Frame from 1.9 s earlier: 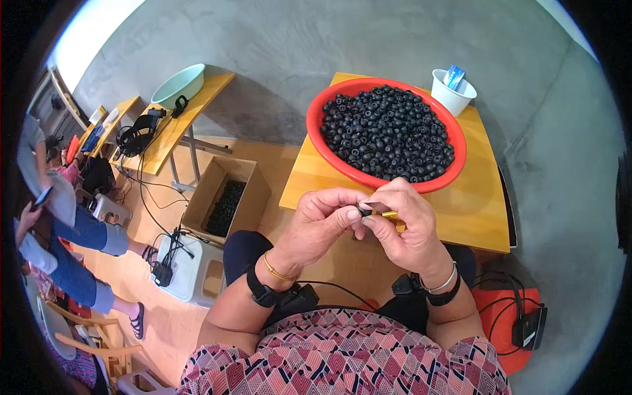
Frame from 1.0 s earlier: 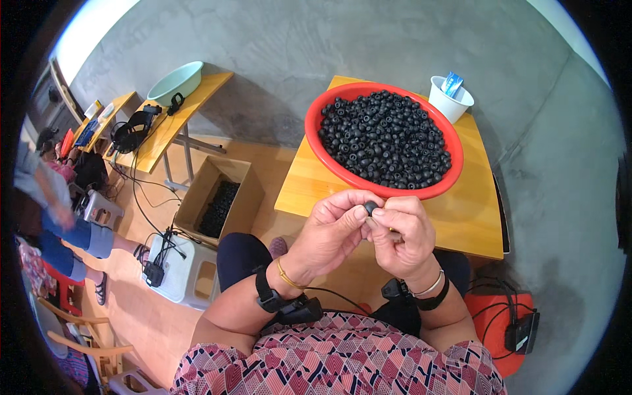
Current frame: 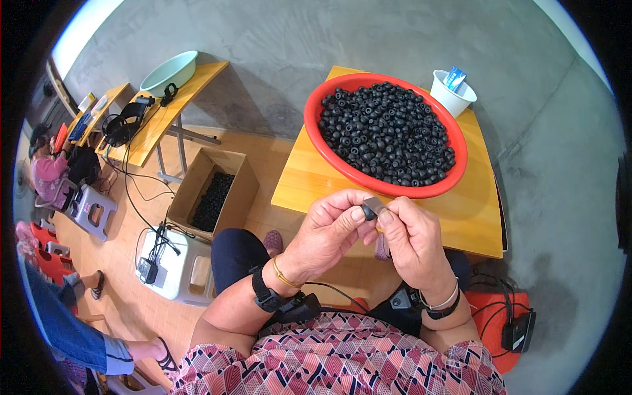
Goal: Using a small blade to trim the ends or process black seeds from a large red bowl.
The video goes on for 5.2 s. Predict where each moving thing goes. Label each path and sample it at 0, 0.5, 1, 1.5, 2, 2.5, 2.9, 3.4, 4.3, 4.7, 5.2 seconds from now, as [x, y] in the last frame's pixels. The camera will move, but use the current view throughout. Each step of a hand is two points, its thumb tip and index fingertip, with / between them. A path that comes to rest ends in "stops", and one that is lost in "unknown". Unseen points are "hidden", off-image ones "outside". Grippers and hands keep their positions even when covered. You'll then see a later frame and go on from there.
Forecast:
black seed: [368, 211] [367, 211] [366, 210] [361, 207] [361, 208] [362, 209] [362, 212] [356, 207] stops
left hand: [359, 210]/[376, 203] [358, 209]/[374, 200] [358, 210]/[373, 198] [350, 205]/[368, 196] [353, 206]/[368, 197] [354, 207]/[369, 199] [357, 210]/[369, 197] [345, 205]/[362, 194] stops
right hand: [385, 213]/[381, 224] [383, 212]/[379, 223] [380, 212]/[378, 223] [380, 216]/[374, 225] [377, 212]/[374, 222] [377, 211]/[374, 222] [373, 216]/[373, 223] [377, 215]/[368, 228] [371, 213]/[370, 223] stops

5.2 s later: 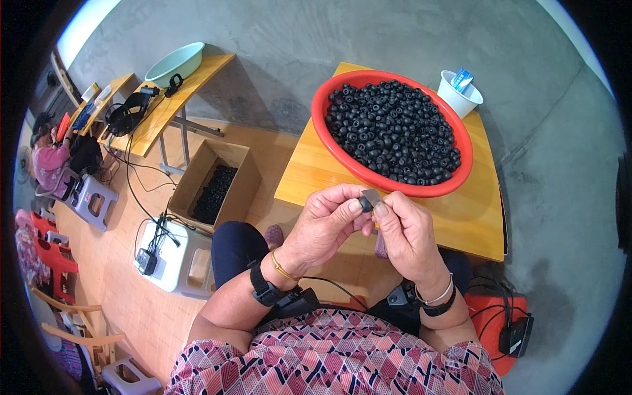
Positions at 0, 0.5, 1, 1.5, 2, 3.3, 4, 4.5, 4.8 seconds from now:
small blade with yellow handle: [374, 200] [370, 204] [395, 210] [393, 223] [394, 231] [375, 202] [390, 199] [396, 220] [390, 231]
right hand: [378, 207]/[377, 218] [375, 209]/[373, 221] [375, 213]/[381, 197] [373, 214]/[378, 204] [373, 215]/[378, 205] [379, 206]/[375, 216] [381, 208]/[381, 205] [375, 211]/[380, 201] [373, 214]/[377, 208]

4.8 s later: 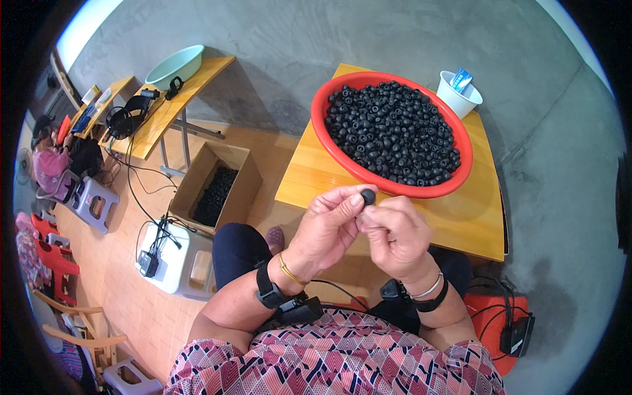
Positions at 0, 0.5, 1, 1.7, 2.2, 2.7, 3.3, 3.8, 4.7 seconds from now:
small blade with yellow handle: [389, 232] [394, 211] [391, 228] [482, 199] [525, 212] [479, 207] [476, 210] [441, 198] [457, 263]
black seed: [367, 197] [368, 208] [364, 203] [473, 185] hidden hidden hidden hidden hidden
left hand: [358, 200]/[374, 188] [359, 201]/[377, 197] [352, 204]/[369, 196] [371, 223]/[383, 223] outside [182, 281]/[232, 330] [191, 280]/[231, 324] [231, 130]/[256, 210] [382, 174]/[379, 168]
right hand: [372, 215]/[376, 209] [374, 214]/[374, 195] [372, 216]/[371, 207] [466, 190]/[475, 178] [518, 197]/[515, 191] [466, 206]/[462, 202] [461, 210]/[456, 210] [447, 194]/[423, 190] [487, 235]/[474, 236]

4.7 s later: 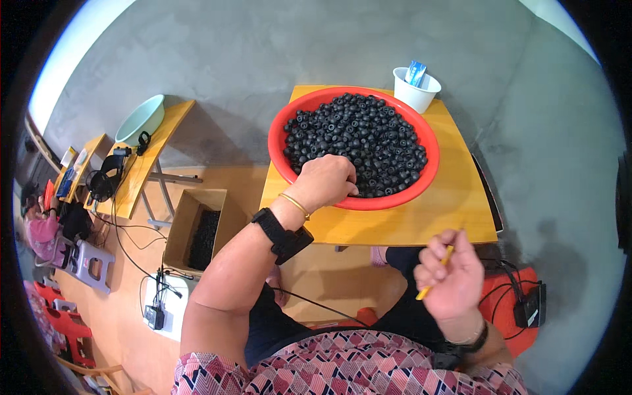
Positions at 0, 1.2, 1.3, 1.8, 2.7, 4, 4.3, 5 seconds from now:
small blade with yellow handle: [441, 264] [366, 208] [362, 209] [360, 221] [373, 199] [341, 218] [342, 217] [332, 226]
left hand: [352, 190]/[349, 184] [312, 208]/[336, 212] [311, 209]/[336, 212] [326, 217]/[342, 214] [320, 213]/[339, 206] [325, 220]/[343, 216] stops
right hand: [468, 228]/[452, 234] [352, 216]/[352, 202] [348, 219]/[350, 203] [340, 226]/[343, 211] [362, 209]/[362, 203] [350, 222]/[355, 229] [350, 221]/[355, 229] [342, 231]/[349, 235]

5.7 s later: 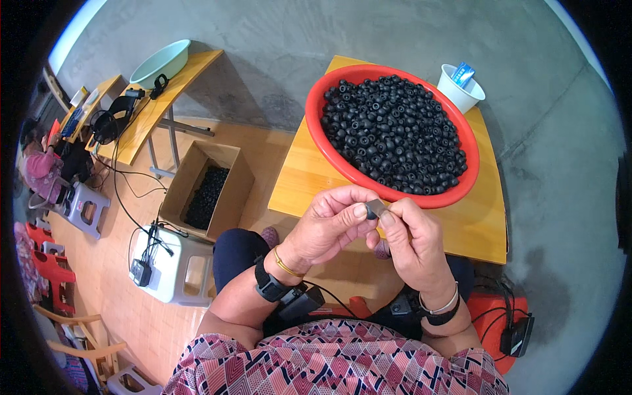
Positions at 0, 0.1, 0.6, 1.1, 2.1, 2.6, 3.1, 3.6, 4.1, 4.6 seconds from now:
small blade with yellow handle: [379, 209] [381, 208] [379, 209] [366, 221] [380, 208] [381, 215] [400, 228] [399, 238] [403, 224] [404, 246]
right hand: [386, 214]/[385, 227] [387, 213]/[386, 226] [386, 215]/[388, 229] [373, 226]/[375, 233] [388, 215]/[388, 223] [382, 227]/[383, 226] [381, 223]/[383, 210] [377, 223]/[384, 213] [384, 220]/[389, 200] [382, 229]/[385, 215]

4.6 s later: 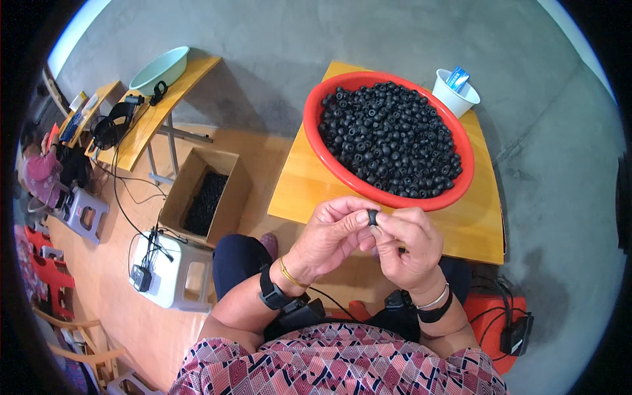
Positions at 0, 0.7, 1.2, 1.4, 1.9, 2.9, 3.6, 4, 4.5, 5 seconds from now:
small blade with yellow handle: [401, 247] [522, 201] [496, 175] [446, 190] [423, 177] [394, 203] [401, 219] [403, 217] [389, 200] [385, 202]
black seed: [372, 217] [523, 185] hidden hidden hidden hidden hidden hidden hidden hidden
black seed: hidden hidden hidden hidden [375, 171] [376, 201] [375, 196] [372, 195] [371, 202] [376, 207]
left hand: [361, 214]/[375, 208] [359, 170]/[355, 169] [349, 179]/[345, 166] [358, 177]/[356, 167] [377, 178]/[386, 162] [368, 202]/[382, 194] [367, 198]/[378, 189] [362, 193]/[377, 183] [359, 202]/[378, 191] [364, 204]/[382, 192]
right hand: [379, 230]/[382, 217] [517, 184]/[526, 183] [487, 175]/[485, 167] [433, 196]/[428, 187] [423, 179]/[408, 175] [382, 207]/[384, 192] [381, 211]/[384, 200] [384, 214]/[388, 202] [395, 205]/[389, 212] [391, 208]/[389, 215]

